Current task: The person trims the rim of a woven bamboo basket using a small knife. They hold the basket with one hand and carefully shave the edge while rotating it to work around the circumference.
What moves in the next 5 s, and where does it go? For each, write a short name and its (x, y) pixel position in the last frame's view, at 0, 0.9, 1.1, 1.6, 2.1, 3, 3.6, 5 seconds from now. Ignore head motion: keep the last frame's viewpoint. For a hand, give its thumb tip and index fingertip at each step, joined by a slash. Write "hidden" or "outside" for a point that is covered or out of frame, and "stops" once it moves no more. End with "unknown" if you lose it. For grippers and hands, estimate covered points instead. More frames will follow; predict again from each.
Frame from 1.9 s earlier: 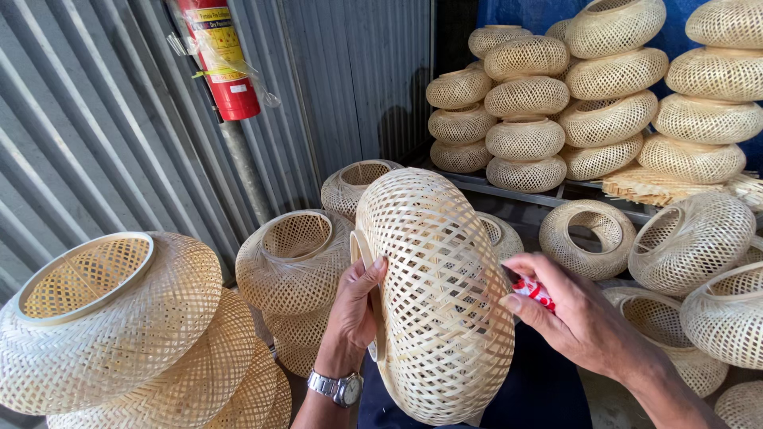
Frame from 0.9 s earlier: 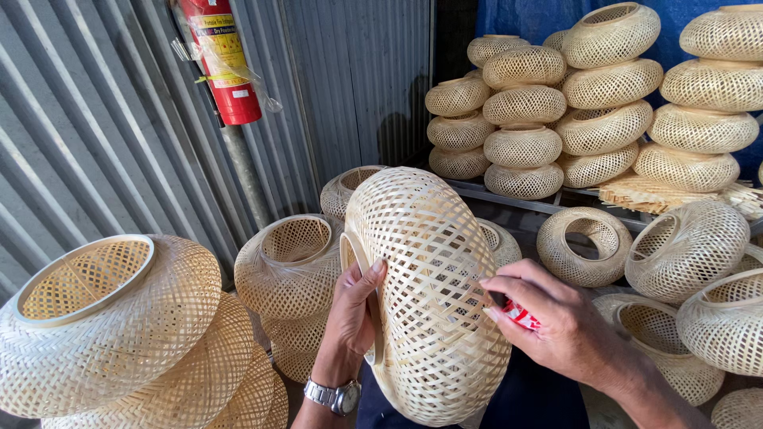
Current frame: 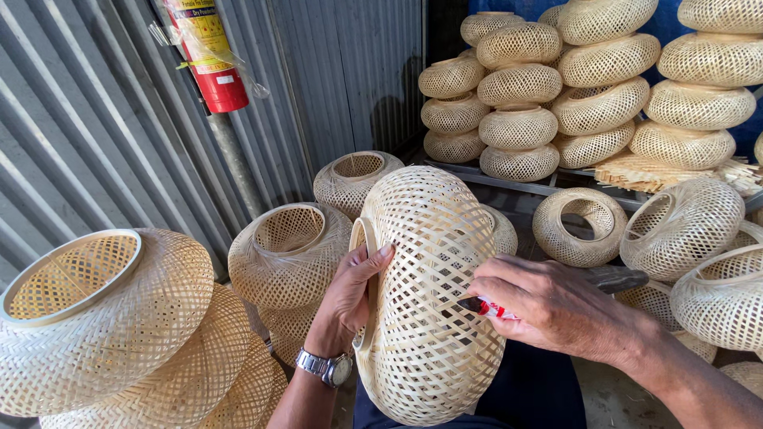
woven bamboo basket: (427, 294) (404, 277) (407, 276) (417, 288) (414, 288) (424, 290) (417, 280) (406, 276)
knife with red-and-white wrapped blade and wooden handle: (498, 309) (518, 295) (532, 286) (497, 289) (486, 298) (494, 290) (528, 288) (503, 312)
left hand: (386, 249)/(399, 245) (375, 236)/(383, 224) (370, 234)/(380, 226) (379, 239)/(391, 236) (380, 243)/(392, 238) (373, 241)/(384, 240) (367, 236)/(380, 230) (345, 227)/(361, 223)
right hand: (495, 327)/(476, 291) (492, 309)/(489, 263) (496, 293)/(503, 255) (477, 306)/(470, 264) (469, 308)/(461, 267) (475, 303)/(472, 260) (492, 299)/(505, 249) (494, 328)/(461, 261)

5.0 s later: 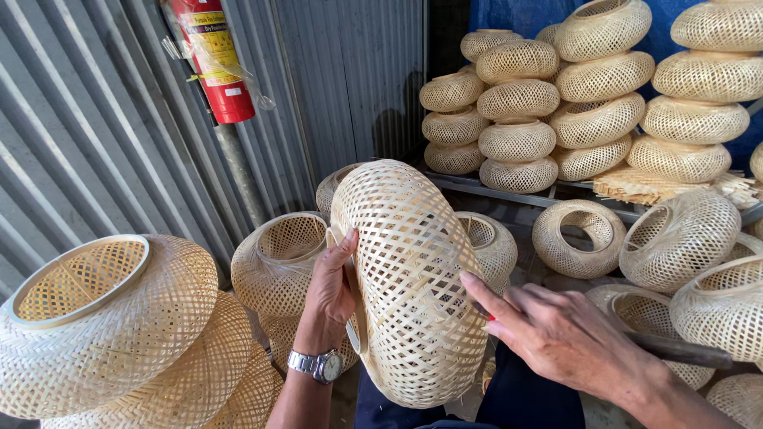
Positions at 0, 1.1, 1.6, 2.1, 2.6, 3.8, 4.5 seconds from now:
woven bamboo basket: (408, 282) (408, 285) (417, 292) (422, 293) (417, 281) (391, 281) (405, 294)
knife with red-and-white wrapped blade and wooden handle: (503, 317) (506, 308) (504, 312) (533, 318) (519, 330) (493, 305) (475, 303)
left hand: (349, 234)/(364, 230) (347, 232)/(363, 229) (356, 234)/(373, 233) (363, 228)/(380, 232) (354, 232)/(371, 227) (376, 241)/(381, 228) (390, 242)/(398, 237)
right hand: (494, 334)/(462, 267) (497, 323)/(470, 257) (495, 320)/(456, 292) (524, 329)/(494, 304) (484, 341)/(483, 297) (475, 309)/(463, 281) (466, 313)/(450, 282)

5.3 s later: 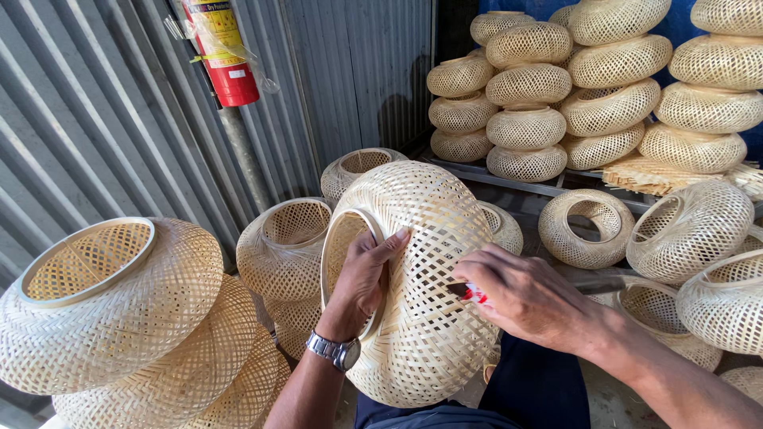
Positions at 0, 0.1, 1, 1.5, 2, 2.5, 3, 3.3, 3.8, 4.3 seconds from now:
woven bamboo basket: (411, 284) (414, 280) (387, 262) stops
knife with red-and-white wrapped blade and wooden handle: (479, 293) (503, 287) (469, 294) (483, 298) (481, 284) (462, 279) (458, 275) (471, 266) (505, 247) (455, 250)
left hand: (401, 232)/(409, 229) (395, 231)/(401, 231) (399, 254)/(394, 232) (397, 259)/(388, 241) (424, 271)/(408, 243) (434, 279)/(408, 240) (438, 283)/(409, 242) (433, 283)/(406, 245) (427, 278)/(406, 246) (419, 271)/(401, 242)
right hand: (477, 303)/(464, 274) (479, 293)/(475, 257) (463, 310)/(452, 253) (468, 290)/(449, 251) (464, 295)/(450, 258) (461, 289)/(438, 269) (457, 286)/(438, 267) (449, 274)/(443, 252) (475, 262)/(488, 219) (441, 261)/(442, 226)

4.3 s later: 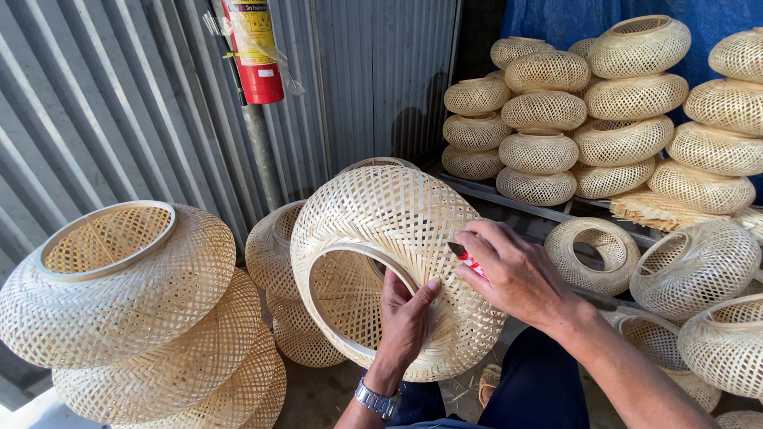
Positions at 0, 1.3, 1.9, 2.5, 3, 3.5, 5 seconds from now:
woven bamboo basket: (398, 272) (406, 272) (407, 272) (417, 277) (395, 255) (402, 271) (421, 285)
knife with red-and-white wrapped blade and wooden handle: (475, 265) (463, 283) (458, 282) (517, 251) (538, 267) (492, 253) (480, 307)
left hand: (435, 281)/(418, 251) (445, 288)/(429, 247) (445, 287)/(430, 249) (358, 256)/(378, 249) (403, 247)/(400, 232) (429, 282)/(428, 262) (448, 291)/(440, 251)
right hand: (459, 274)/(464, 239) (467, 286)/(434, 264) (467, 289)/(439, 266) (483, 271)/(505, 226) (506, 272)/(517, 239) (457, 269)/(483, 216) (482, 328)/(455, 279)

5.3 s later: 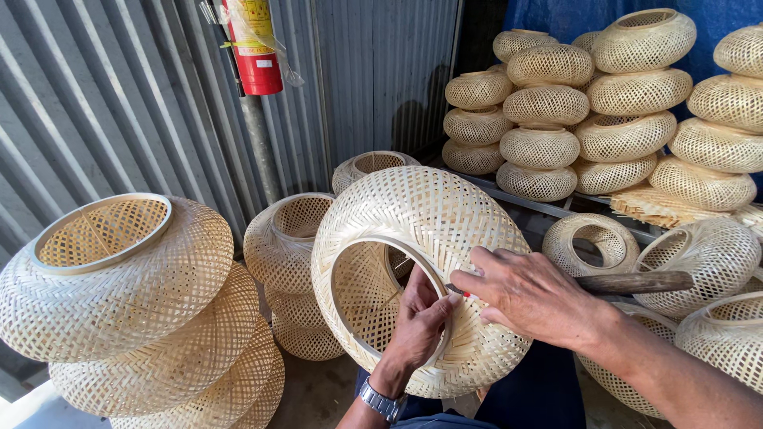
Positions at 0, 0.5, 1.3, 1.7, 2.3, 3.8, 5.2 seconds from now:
woven bamboo basket: (422, 279) (424, 279) (444, 289) (443, 290) (413, 260) (402, 262) (399, 263)
knife with red-and-white wrapped blade and wooden handle: (473, 293) (519, 256) (558, 282) (587, 300) (528, 331) (496, 278) (489, 255)
left hand: (457, 298)/(446, 250) (454, 294)/(442, 251) (377, 240)/(404, 247) (424, 232)/(424, 227) (397, 246)/(395, 238) (404, 254)/(406, 250) (390, 251)/(392, 248)
right hand: (487, 322)/(454, 278) (485, 278)/(487, 231) (524, 304)/(538, 245) (566, 299)/(568, 266) (522, 337)/(514, 315) (505, 287)/(470, 256) (482, 265)/(482, 223)

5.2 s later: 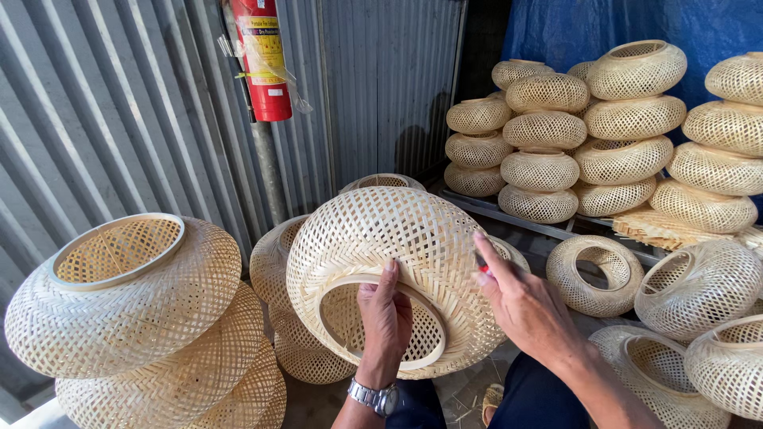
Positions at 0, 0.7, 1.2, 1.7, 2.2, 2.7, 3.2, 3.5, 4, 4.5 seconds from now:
woven bamboo basket: (398, 279) (419, 278) (403, 284) (399, 285) (404, 287) (403, 286) (402, 285) (407, 285) stops
knife with red-and-white wrapped blade and wooden handle: (485, 271) (518, 274) (529, 296) (486, 304) (480, 293) (474, 286) (494, 286) (480, 285) stops
left hand: (390, 267)/(391, 265) (354, 276)/(378, 264) (402, 261)/(402, 261) (419, 275)/(408, 260) (415, 271)/(413, 260) (415, 271)/(412, 259) (428, 286)/(415, 262) (414, 279)/(421, 264) stops
right hand: (479, 281)/(477, 240) (484, 297)/(509, 229) (515, 297)/(525, 260) (484, 314)/(479, 261) (481, 306)/(458, 260) (489, 296)/(443, 272) (494, 294)/(482, 252) (481, 305)/(465, 262) (496, 295)/(448, 259) (487, 301)/(447, 278)

